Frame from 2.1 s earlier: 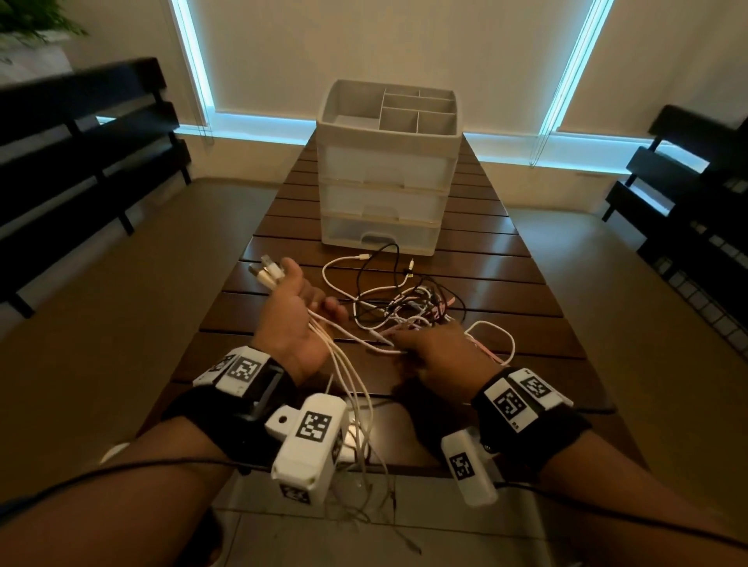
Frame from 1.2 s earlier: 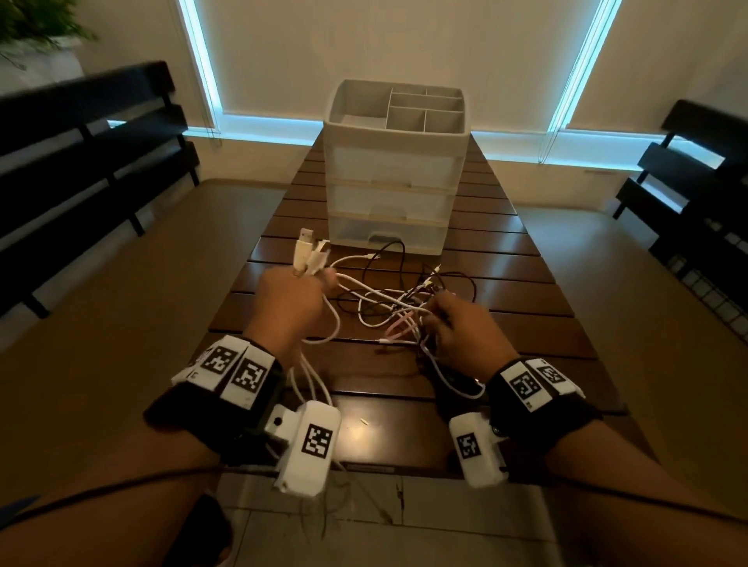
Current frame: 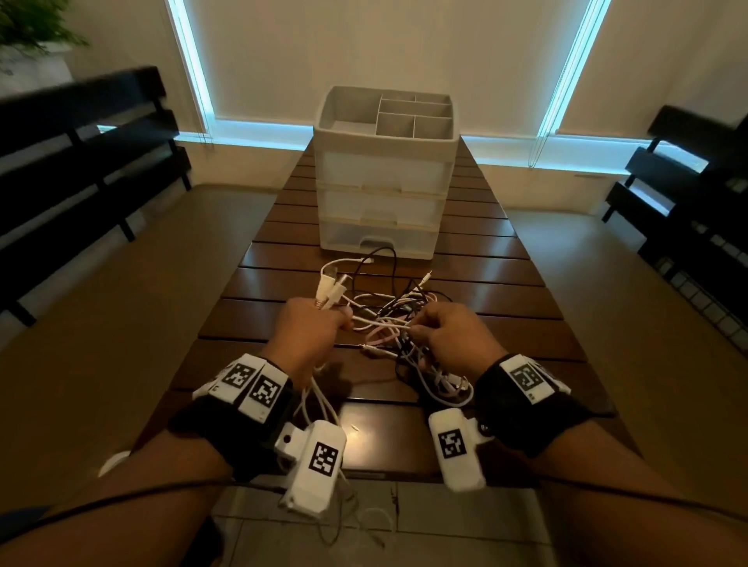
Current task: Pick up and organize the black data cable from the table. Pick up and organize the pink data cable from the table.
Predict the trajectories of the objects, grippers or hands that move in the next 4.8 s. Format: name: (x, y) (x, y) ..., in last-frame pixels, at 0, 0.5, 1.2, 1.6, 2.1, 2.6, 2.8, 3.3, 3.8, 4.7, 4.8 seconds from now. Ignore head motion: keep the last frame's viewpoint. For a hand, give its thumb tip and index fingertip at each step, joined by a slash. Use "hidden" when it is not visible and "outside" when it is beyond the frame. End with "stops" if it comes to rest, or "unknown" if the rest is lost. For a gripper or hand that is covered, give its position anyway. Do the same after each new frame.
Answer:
bundle of white USB cables: (331, 293) (370, 306) (309, 277) (368, 307) (319, 273) (348, 289) (308, 255) (282, 245) (283, 258) (321, 340) (338, 376)
tangle of white, black and pink cables: (395, 318) (404, 319) (401, 316) (404, 316) (397, 317) (394, 315) (393, 318) (397, 319) (400, 324) (388, 323) (395, 338)
left hand: (349, 307)/(352, 316) (385, 323)/(386, 330) (316, 305)/(321, 302) (386, 317)/(385, 327) (324, 282)/(325, 290) (369, 298)/(365, 301) (334, 261)/(332, 273) (301, 244)/(296, 274) (305, 264)/(301, 284) (337, 362)/(323, 381) (358, 401)/(337, 423)
right hand: (412, 325)/(409, 330) (410, 318)/(410, 334) (423, 317)/(419, 327) (404, 327)/(404, 338) (420, 306)/(412, 310) (395, 338)/(399, 338) (418, 327)/(416, 327) (422, 299)/(420, 314) (438, 295)/(432, 312) (398, 365)/(406, 368) (393, 394)/(401, 397)

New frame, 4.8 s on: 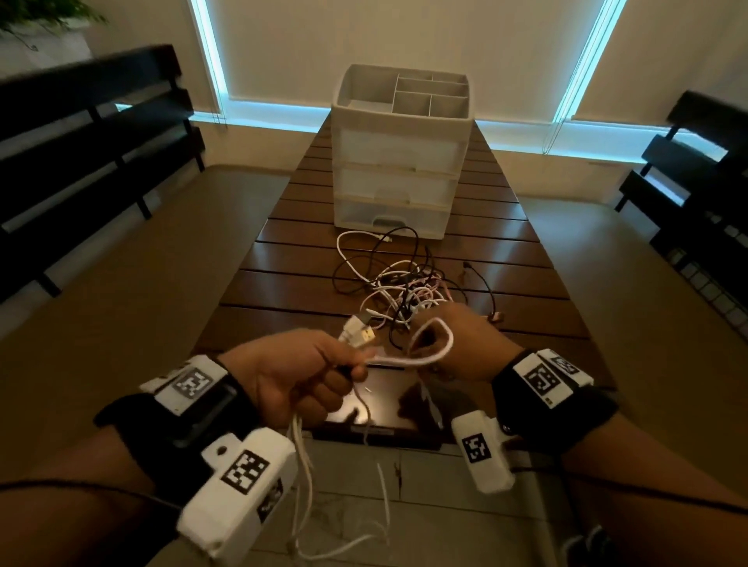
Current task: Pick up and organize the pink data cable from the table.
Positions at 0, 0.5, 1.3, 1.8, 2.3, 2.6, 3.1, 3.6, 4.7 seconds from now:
bundle of white USB cables: (354, 336) (346, 345) (347, 254) (368, 259) (376, 271) (373, 271) (334, 257) (291, 240) (378, 269)
tangle of white, black and pink cables: (404, 290) (404, 290) (412, 297) (417, 298) (417, 308) (415, 284) (403, 297) (406, 302) (405, 311)
left hand: (373, 357)/(354, 374) (359, 367)/(357, 387) (372, 258)/(362, 282) (400, 278)/(396, 280) (407, 288)/(406, 288) (393, 272)/(403, 287) (351, 250)/(362, 271) (312, 223)/(321, 249) (408, 296)/(400, 297)
right hand: (404, 357)/(411, 359) (410, 415)/(403, 414) (449, 318)/(451, 329) (427, 275)/(425, 286) (422, 287)/(410, 281) (391, 311)/(384, 299) (397, 320)/(398, 325) (422, 308)/(419, 298) (401, 285)/(403, 286)

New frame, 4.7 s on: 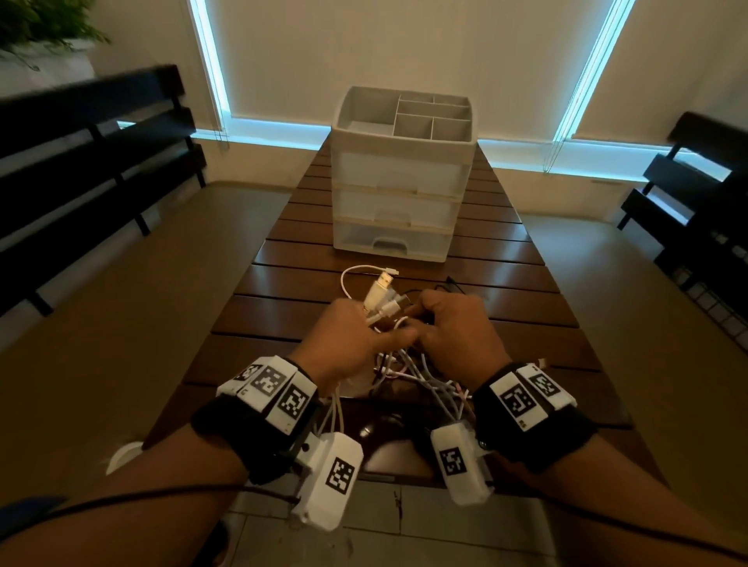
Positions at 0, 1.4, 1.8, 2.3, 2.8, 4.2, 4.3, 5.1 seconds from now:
bundle of white USB cables: (378, 302) (350, 302) (362, 404) (366, 349) (365, 345) (332, 314) (323, 311) (330, 285)
tangle of white, black and pink cables: (407, 351) (418, 356) (428, 353) (428, 353) (416, 342) (438, 338) (438, 338) (424, 338)
black data cable: (401, 419) (401, 419) (401, 419) (389, 420) (395, 391) (366, 375) (363, 372) (368, 367)
left hand: (410, 331)/(402, 332) (370, 329)/(370, 340) (372, 457)/(360, 452) (389, 363)/(387, 388) (389, 349)/(372, 382) (364, 306)/(362, 334) (353, 296)/(349, 337) (359, 283)/(347, 311)
right hand: (402, 317)/(404, 318) (426, 335)/(423, 338) (427, 468)/(434, 466) (408, 440)/(411, 414) (419, 365)/(401, 366) (370, 379)/(374, 386) (369, 379)/(371, 384) (401, 357)/(403, 357)

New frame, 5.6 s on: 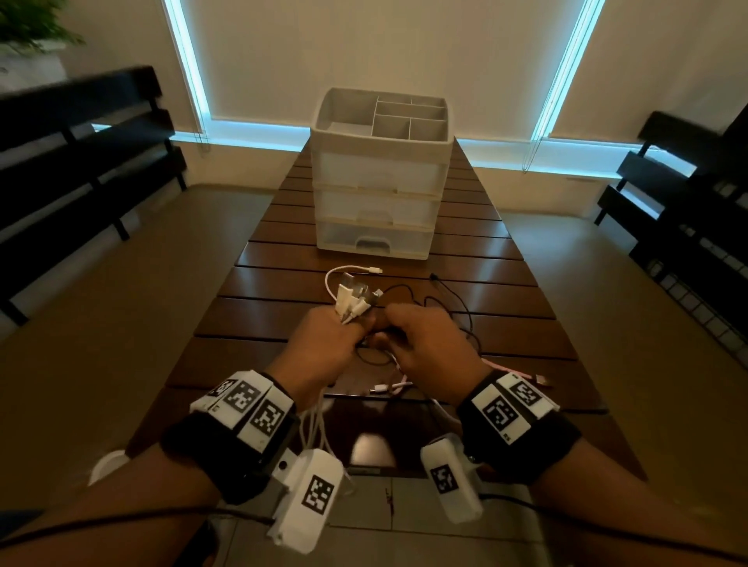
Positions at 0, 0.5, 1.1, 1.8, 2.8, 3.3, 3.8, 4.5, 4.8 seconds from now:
bundle of white USB cables: (352, 304) (326, 292) (253, 278) (340, 342) (362, 337) (346, 300) (350, 317) (357, 324) (349, 319)
tangle of white, black and pink cables: (403, 333) (389, 337) (413, 358) (413, 358) (417, 354) (410, 344) (396, 359) stops
black data cable: (367, 346) (346, 342) (336, 378) (344, 481) (369, 492) (387, 452) (404, 474) (407, 478) (409, 484)
left hand: (374, 308)/(369, 334) (350, 306)/(343, 313) (279, 268)/(285, 300) (352, 358)/(332, 380) (384, 342)/(367, 375) (373, 294)/(373, 335) (396, 334)/(396, 336) (394, 335)/(394, 343) (380, 327)/(383, 333)
right hand: (369, 336)/(371, 335) (386, 337)/(384, 335) (415, 431)/(407, 438) (471, 307)/(469, 311) (458, 326)/(456, 321) (465, 263)/(468, 259) (400, 316)/(402, 315) (399, 322)/(397, 321) (392, 327)/(385, 318)

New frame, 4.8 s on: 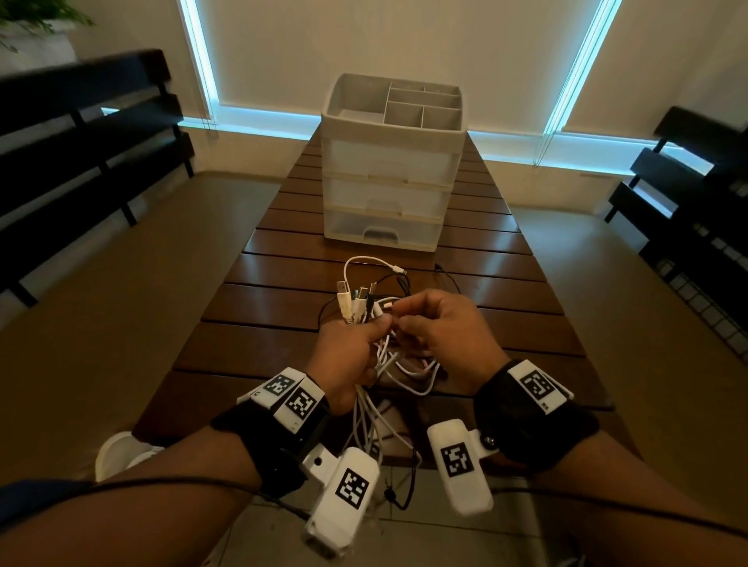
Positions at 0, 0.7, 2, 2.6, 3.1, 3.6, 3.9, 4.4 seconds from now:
bundle of white USB cables: (356, 307) (336, 288) (307, 282) (313, 286) (293, 279) (356, 323) (328, 305) (360, 319)
tangle of white, black and pink cables: (404, 348) (401, 312) (398, 310) (408, 298) (408, 298) (414, 296) (408, 300) (407, 298)
black data cable: (413, 474) (404, 470) (382, 423) (371, 436) (368, 419) (366, 450) stops
left hand: (388, 317)/(390, 323) (353, 281)/(367, 309) (327, 276)/(336, 301) (331, 279)/(340, 308) (317, 271)/(316, 299) (387, 333)/(385, 351) (344, 333)/(337, 331) (385, 331)/(387, 345)
right hand: (400, 317)/(393, 308) (373, 341)/(380, 346) (390, 361)/(385, 344) (380, 366)/(359, 339) (379, 359)/(390, 371) (382, 341)/(380, 345) (413, 336)/(404, 340) (392, 328)/(384, 340)

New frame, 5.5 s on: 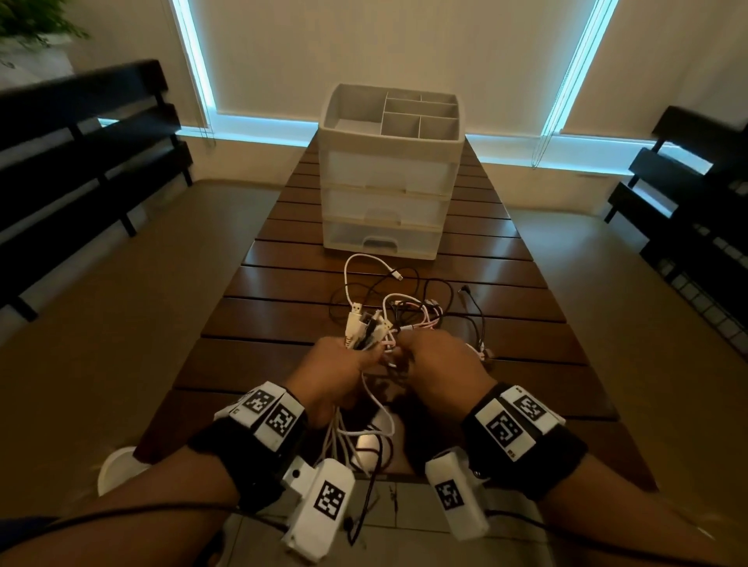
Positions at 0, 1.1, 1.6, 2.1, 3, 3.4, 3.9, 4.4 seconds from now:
bundle of white USB cables: (362, 331) (339, 306) (318, 298) (335, 302) (348, 306) (376, 330) (340, 304) (348, 307)
black data cable: (376, 470) (355, 470) (337, 463) (363, 467) (370, 475) (371, 488) (357, 463) (352, 470)
left hand: (381, 344)/(386, 353) (363, 329)/(358, 330) (339, 321)/(338, 330) (360, 327)/(361, 332) (385, 322)/(374, 322) (395, 356)/(399, 347) (362, 327)/(360, 324) (369, 337)/(366, 330)
right hand: (394, 356)/(389, 359) (404, 357)/(400, 336) (417, 347)/(405, 320) (405, 345)/(400, 340) (408, 362)/(407, 344) (392, 374)/(390, 346) (422, 338)/(401, 326) (394, 355)/(398, 341)

